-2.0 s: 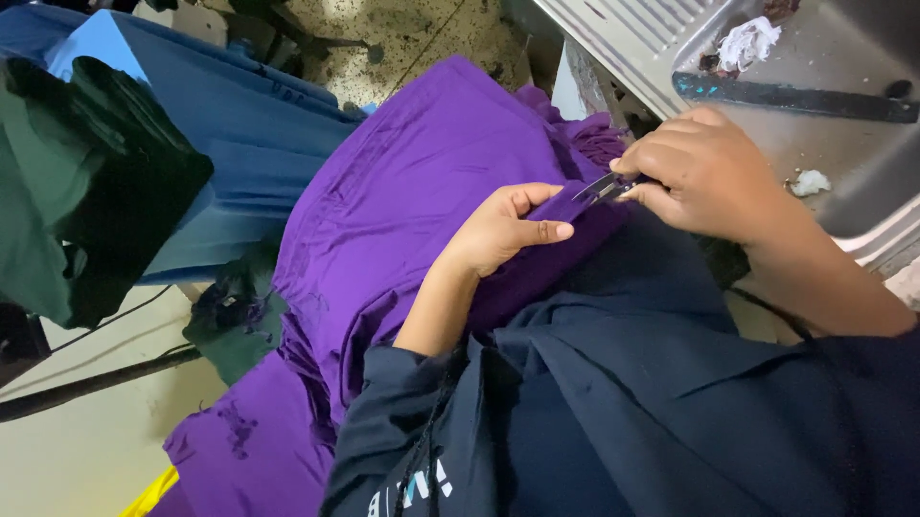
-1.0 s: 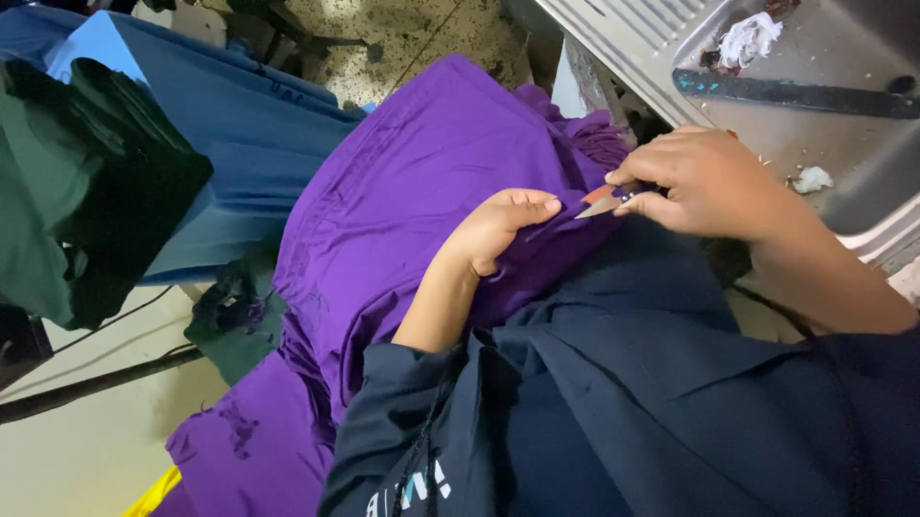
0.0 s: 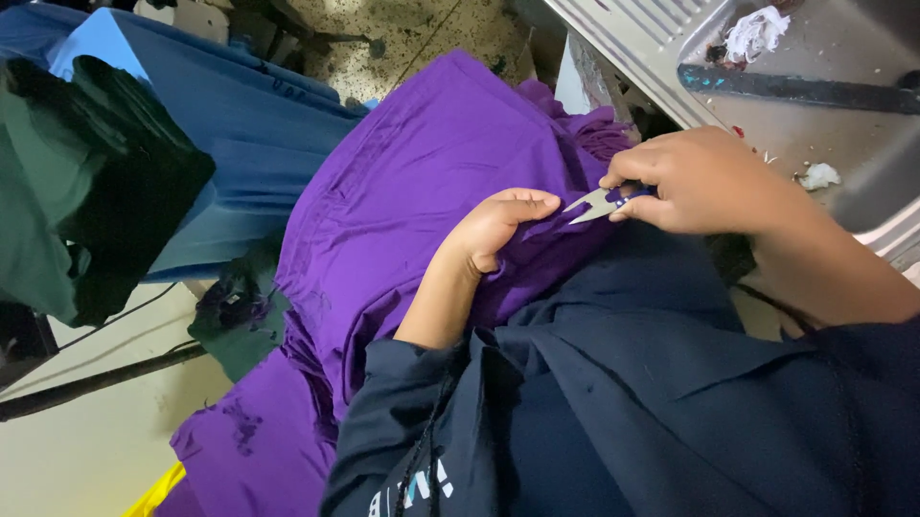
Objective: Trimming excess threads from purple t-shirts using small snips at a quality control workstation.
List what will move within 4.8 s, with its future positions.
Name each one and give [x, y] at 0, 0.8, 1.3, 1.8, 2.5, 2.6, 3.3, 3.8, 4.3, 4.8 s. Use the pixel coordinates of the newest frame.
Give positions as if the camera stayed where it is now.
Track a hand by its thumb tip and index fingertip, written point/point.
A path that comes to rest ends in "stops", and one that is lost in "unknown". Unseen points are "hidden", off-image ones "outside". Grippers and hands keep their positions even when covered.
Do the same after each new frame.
small metal thread snips: [605, 201] [611, 198] [602, 198] [601, 204] [589, 222] [585, 223] [563, 237] [564, 227] [554, 239] [529, 252]
purple t-shirt: [440, 197] [439, 199] [436, 197] [431, 198] [423, 206] [423, 207] [415, 213] [411, 221] [407, 225] [403, 226]
left hand: [557, 202]/[568, 212] [556, 200]/[566, 210] [552, 205]/[572, 206] [552, 210]/[573, 201] [552, 229]/[575, 194] [552, 227]/[574, 195] [540, 224]/[560, 167] [513, 245]/[528, 207] [513, 267]/[523, 215] [492, 254]/[508, 214]
right hand: [615, 214]/[611, 190] [624, 207]/[617, 179] [620, 197]/[614, 181] [617, 195]/[611, 194] [608, 209]/[602, 207] [603, 210]/[598, 208] [578, 228]/[572, 222] [583, 225]/[577, 213] [574, 232]/[567, 223] [547, 244]/[541, 232]

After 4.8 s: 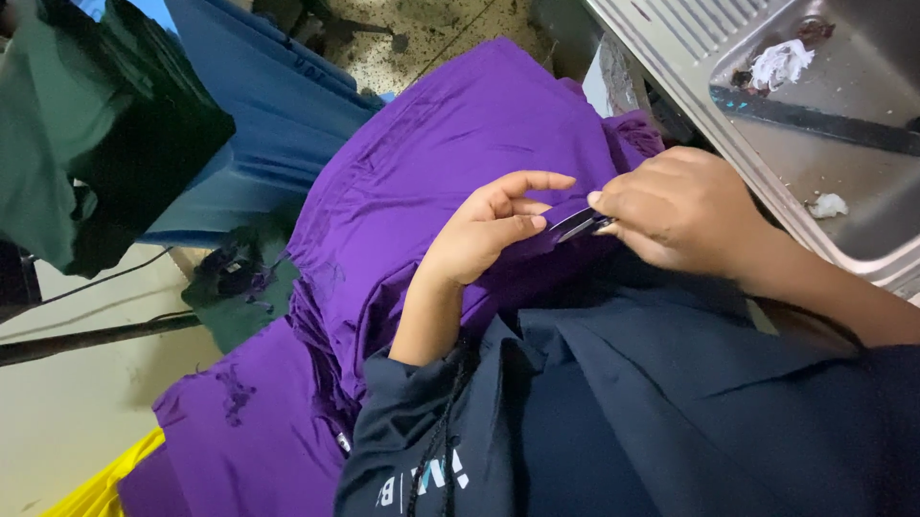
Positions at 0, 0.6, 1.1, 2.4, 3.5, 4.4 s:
small metal thread snips: [584, 223] [587, 221] [565, 230] [530, 234] [489, 255] [465, 264]
purple t-shirt: [461, 184] [457, 186] [454, 187] [431, 190] [426, 197] [416, 211]
left hand: [547, 220]/[569, 182] [542, 221]/[563, 187] [536, 224]/[557, 187] [509, 220]/[520, 196] [467, 241]/[479, 215] [436, 262]/[451, 234]
right hand: [602, 216]/[599, 203] [605, 219]/[600, 204] [583, 224]/[584, 218] [538, 216]/[555, 225] [493, 231]/[514, 241] [474, 243]/[479, 245]

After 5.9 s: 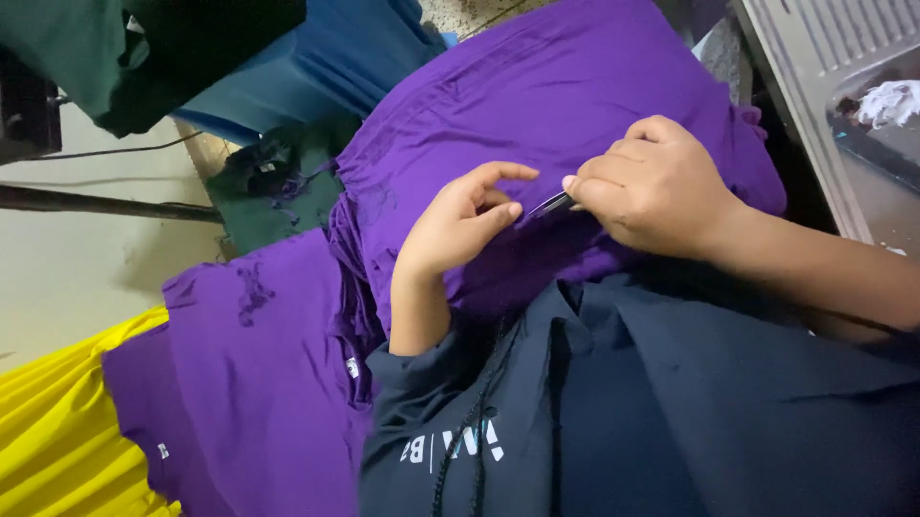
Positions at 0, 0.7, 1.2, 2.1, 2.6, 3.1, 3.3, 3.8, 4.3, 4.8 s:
small metal thread snips: [556, 203] [547, 214] [529, 221] [506, 232] [508, 224] [509, 231] [499, 237] [488, 244] [478, 253] [489, 249]
purple t-shirt: [546, 144] [550, 146] [546, 144] [530, 148] [532, 147] [529, 147] [530, 147] [524, 147] [512, 151] [513, 150]
left hand: [517, 208]/[538, 178] [505, 218]/[531, 186] [506, 206]/[530, 179] [466, 282]/[460, 242] [459, 250]/[474, 257] [457, 252]/[476, 252] [460, 253]/[481, 250] [446, 255]/[469, 254] [452, 249]/[472, 246] [453, 250]/[462, 238]
right hand: [568, 181]/[579, 191] [560, 193]/[563, 196] [539, 202]/[545, 203] [510, 218]/[529, 221] [513, 211]/[525, 206] [515, 218]/[525, 214] [508, 223]/[513, 220] [498, 229]/[503, 227] [491, 227]/[494, 230] [497, 227]/[503, 230]

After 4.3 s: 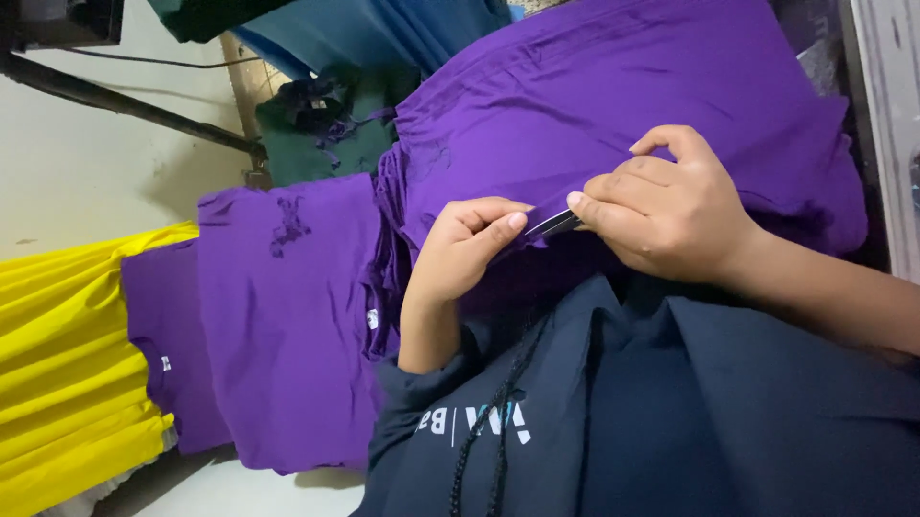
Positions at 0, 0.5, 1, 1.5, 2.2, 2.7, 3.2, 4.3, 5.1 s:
small metal thread snips: [558, 224] [571, 222] [558, 232] [559, 230] [544, 236] [528, 236] [520, 243] [502, 236] [491, 249]
purple t-shirt: [611, 126] [614, 125] [615, 126] [611, 121] [598, 124] [592, 126] [584, 125] [585, 128] [569, 133]
left hand: [522, 217]/[541, 219] [525, 217]/[534, 208] [528, 218]/[546, 196] [525, 217]/[546, 187] [524, 210]/[539, 184] [493, 237]/[503, 211] [506, 229]/[517, 210] [475, 248]/[481, 220] [483, 245]/[489, 217]
right hand: [579, 200]/[580, 203] [585, 200]/[590, 205] [578, 209]/[579, 211] [577, 208]/[578, 212] [557, 213]/[557, 218] [539, 214]/[548, 222] [537, 220]/[537, 228] [510, 223]/[519, 220] [505, 232]/[508, 231]

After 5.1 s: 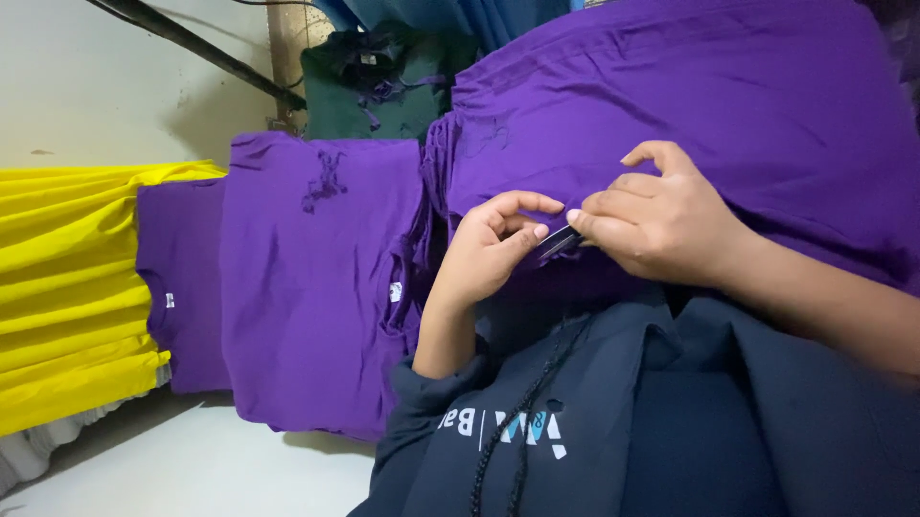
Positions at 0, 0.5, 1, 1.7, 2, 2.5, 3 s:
purple t-shirt: [670, 129] [668, 122] [670, 118] [659, 122] [657, 126] [653, 128] [644, 129]
left hand: [547, 234]/[559, 205] [544, 227]/[556, 210] [544, 227]/[557, 212] [548, 224]/[560, 210] [553, 225]/[565, 209] [555, 218]/[563, 205] [524, 240]/[531, 218]
right hand: [583, 223]/[583, 223] [589, 208]/[597, 213] [589, 206]/[595, 211] [582, 212]/[590, 222] [585, 215]/[584, 226] [575, 217]/[577, 228] [563, 210]/[584, 220]

